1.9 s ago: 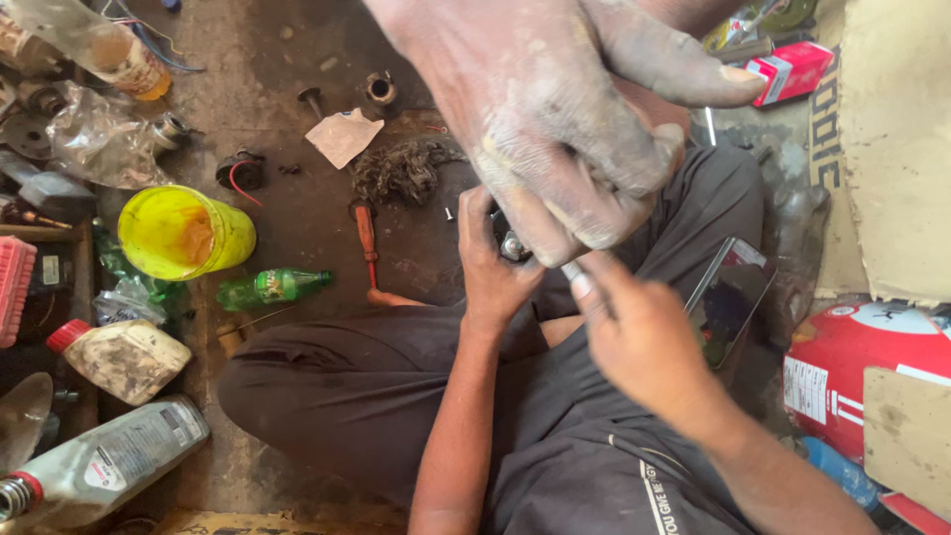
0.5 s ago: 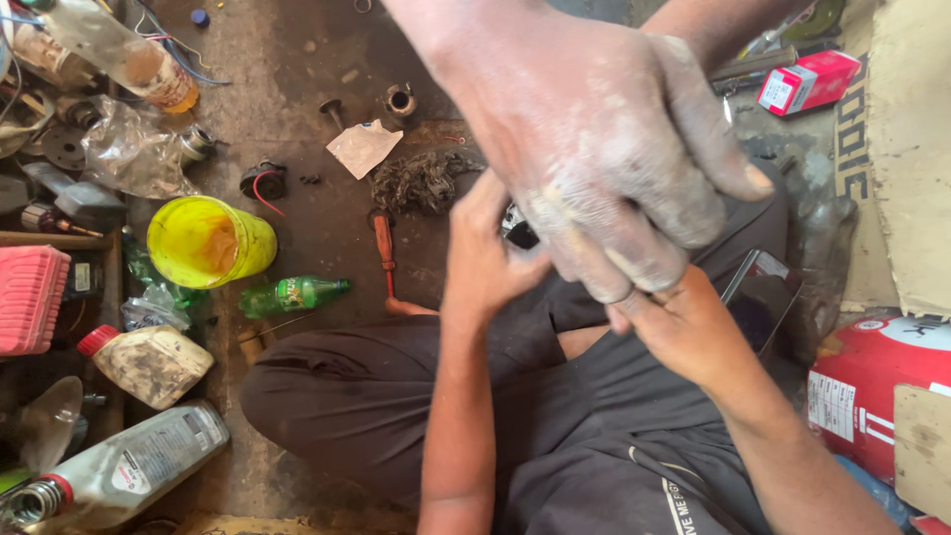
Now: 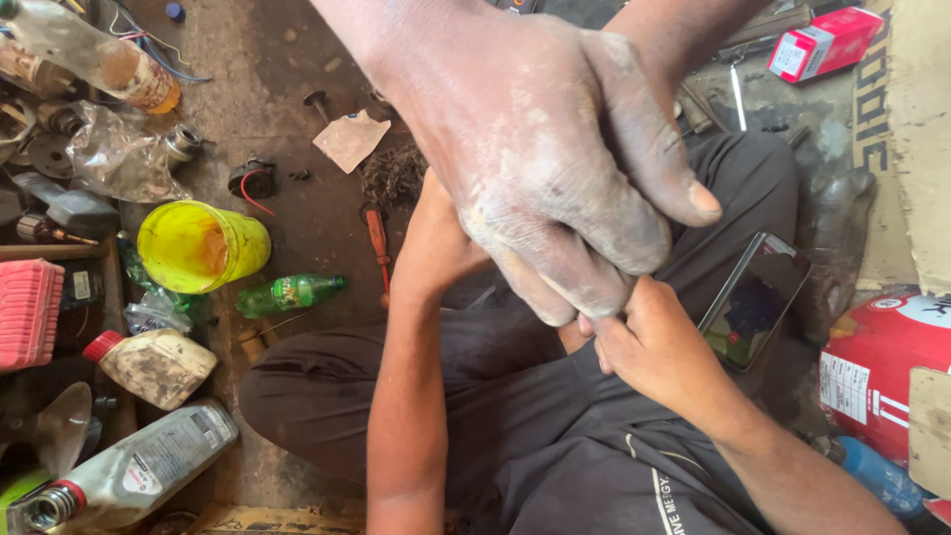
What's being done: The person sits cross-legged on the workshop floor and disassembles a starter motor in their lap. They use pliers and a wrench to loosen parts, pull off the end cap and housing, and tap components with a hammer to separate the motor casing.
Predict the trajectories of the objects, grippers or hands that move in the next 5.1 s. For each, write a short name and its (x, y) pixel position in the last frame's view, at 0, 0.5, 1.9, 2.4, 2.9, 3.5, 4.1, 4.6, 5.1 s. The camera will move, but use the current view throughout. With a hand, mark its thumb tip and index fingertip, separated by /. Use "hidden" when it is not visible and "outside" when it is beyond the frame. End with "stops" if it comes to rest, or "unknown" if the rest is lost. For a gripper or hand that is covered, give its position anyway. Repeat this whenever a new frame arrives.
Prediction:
silver ring wrench: hidden hidden (543, 245) (543, 296) (509, 266) (515, 274) (549, 249) (614, 277) (613, 274)
left hand: (531, 224)/(499, 151) (550, 230)/(539, 178) (546, 264)/(528, 146) (550, 261)/(525, 147) (549, 262)/(519, 149) (564, 239)/(511, 196) (564, 236)/(514, 191) (568, 240)/(513, 201) (567, 236)/(512, 200)
right hand: (591, 309)/(588, 314) (575, 303)/(557, 249) (515, 196)/(534, 182) (513, 211)/(538, 189) (474, 216)/(540, 333) (460, 279)/(491, 386) (518, 199)/(538, 266) (623, 247)/(632, 298) (614, 255)/(626, 303)

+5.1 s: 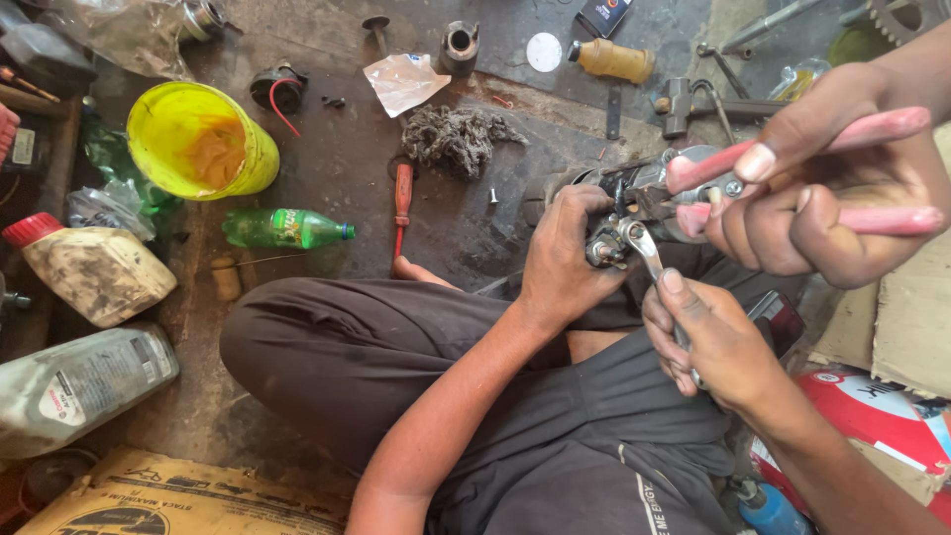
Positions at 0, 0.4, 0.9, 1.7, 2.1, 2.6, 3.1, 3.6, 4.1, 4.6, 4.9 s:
silver ring wrench: (666, 297) (677, 270) (670, 271) (670, 259) (669, 257) (668, 295) (655, 295) (632, 296) (697, 297) (690, 281) (682, 284)
right hand: (677, 279)/(668, 328) (673, 234)/(683, 278) (609, 310)/(578, 319) (617, 278)/(595, 304) (695, 189)/(690, 228) (692, 268)/(706, 333) (634, 278)/(669, 335) (625, 267)/(632, 328) (710, 260)/(721, 331) (644, 238)/(676, 299) (681, 249)/(698, 307)

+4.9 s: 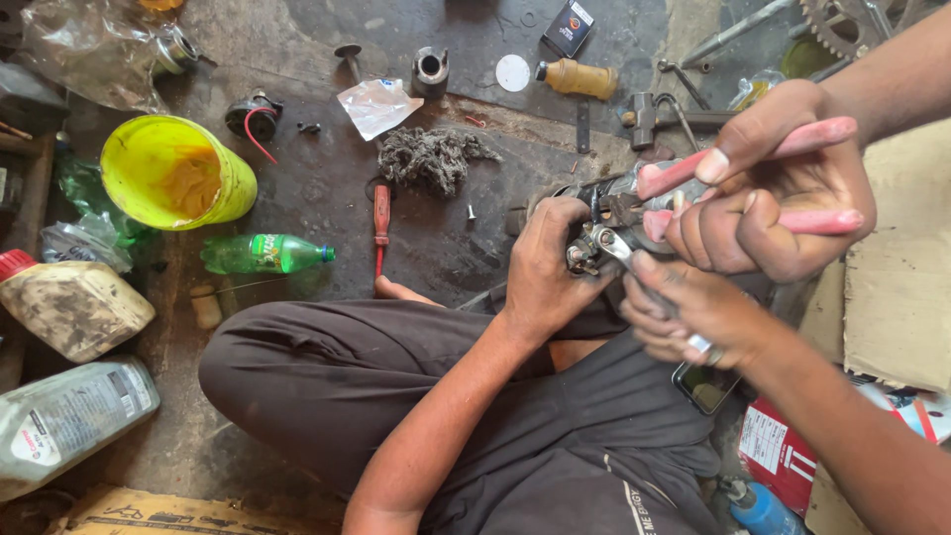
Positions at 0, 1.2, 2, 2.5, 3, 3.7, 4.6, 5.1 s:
silver ring wrench: (654, 290) (579, 361) (613, 407) (635, 438) stops
black smartphone: (709, 377) (709, 377) (727, 348) hidden hidden hidden hidden hidden
left hand: (618, 258)/(585, 210) (628, 258)/(592, 204) (596, 277)/(591, 210) (603, 265)/(580, 199) (609, 267)/(579, 202) (614, 271)/(579, 203) (608, 269)/(578, 204) (623, 253)/(615, 180)
right hand: (650, 256)/(669, 311) (604, 407)/(592, 396) (699, 325)/(817, 290) (656, 201)/(658, 234) (693, 149)/(662, 214) (704, 167)/(642, 266) (697, 160)/(672, 215) (680, 166)/(695, 181)

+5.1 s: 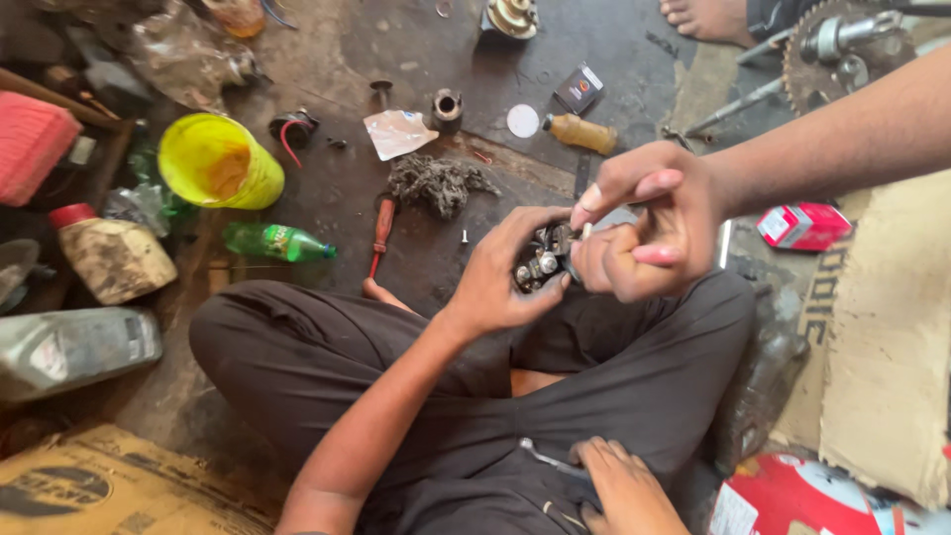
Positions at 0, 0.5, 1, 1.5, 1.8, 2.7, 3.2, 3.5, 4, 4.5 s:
starter motor: (553, 259) (563, 258) (594, 268) (596, 274) (567, 264) (561, 277) (565, 279) (560, 266) (569, 270) (580, 253)
pink-handled pliers: (612, 220) (612, 220) (612, 220) (612, 220) (612, 220) (623, 272) (623, 298) (616, 233) (592, 159) (604, 308)
left hand: (562, 282)/(560, 215) (569, 277)/(560, 220) (572, 270)/(566, 224) (572, 267)/(562, 228) (593, 284)/(559, 218) (585, 298)/(550, 230) (584, 304)/(556, 234) (582, 293)/(553, 227) (581, 297)/(545, 228) (582, 292)/(553, 226)
right hand: (598, 206)/(621, 224) (604, 174)/(604, 189) (597, 131)/(591, 204) (586, 138)/(594, 204) (625, 93)/(580, 238) (581, 250)/(602, 225) (604, 284)/(623, 247) (595, 239)/(610, 198) (578, 153)/(596, 87) (607, 292)/(664, 278)

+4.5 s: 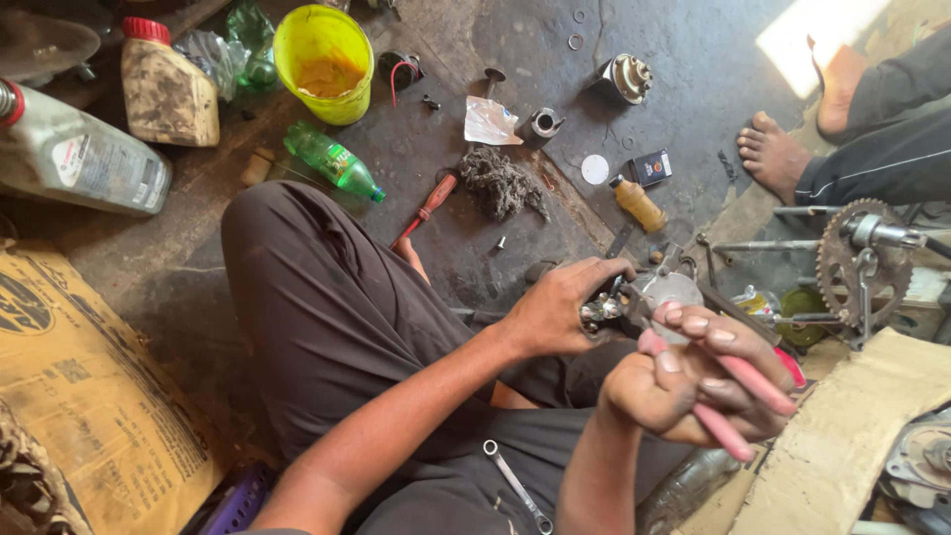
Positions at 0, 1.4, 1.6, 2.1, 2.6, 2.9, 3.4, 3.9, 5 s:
starter motor: (639, 303) (641, 300) (636, 304) (641, 307) (647, 311) (648, 311) (647, 308) (648, 309) (667, 309)
pink-handled pliers: (691, 357) (695, 348) (704, 326) (699, 367) (879, 383) (794, 340) (714, 343) (746, 350) (725, 346)
left hand: (622, 337)/(630, 269) (621, 341)/(634, 269) (621, 343)/(631, 269) (619, 341)/(632, 272) (623, 342)/(636, 272) (622, 340)/(632, 294) (619, 335)/(633, 288) (617, 337)/(632, 285) (668, 324)/(686, 264)
right hand: (687, 344)/(750, 354) (705, 329)/(755, 326) (743, 299)/(817, 324) (721, 349)/(763, 359) (928, 414)/outside (789, 329)/(777, 307) (686, 335)/(716, 330) (767, 358)/(762, 357) outside

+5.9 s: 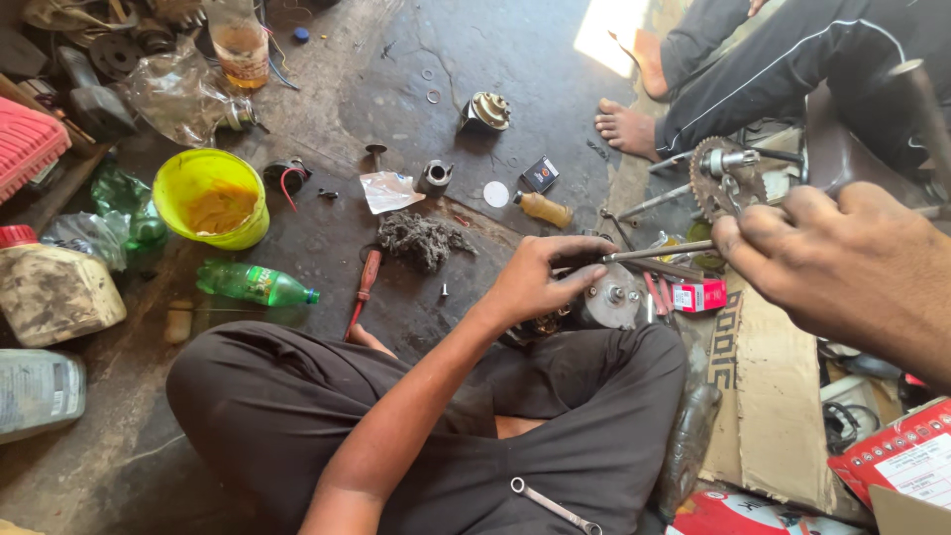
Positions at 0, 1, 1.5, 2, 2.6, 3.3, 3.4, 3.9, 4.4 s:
long T-handle socket wrench: (758, 239) (752, 230) (770, 245) (720, 238) (720, 234) (754, 371) (752, 364) (739, 352) (741, 348)
left hand: (600, 271)/(609, 249) (578, 340)/(577, 263) (568, 330)/(579, 254) (583, 335)/(565, 268) (587, 338)/(562, 270) (623, 360)/(630, 336) (624, 355)/(629, 330) (620, 351)/(629, 298) (594, 339)/(587, 260)
right hand: (778, 258)/(738, 219) (869, 187)/(830, 171) (858, 146)/(854, 152) (799, 162)/(811, 170) (801, 188)/(814, 192) (845, 382)/(859, 372) (845, 380)/(862, 363) (821, 351)/(847, 331) (794, 344)/(827, 323)

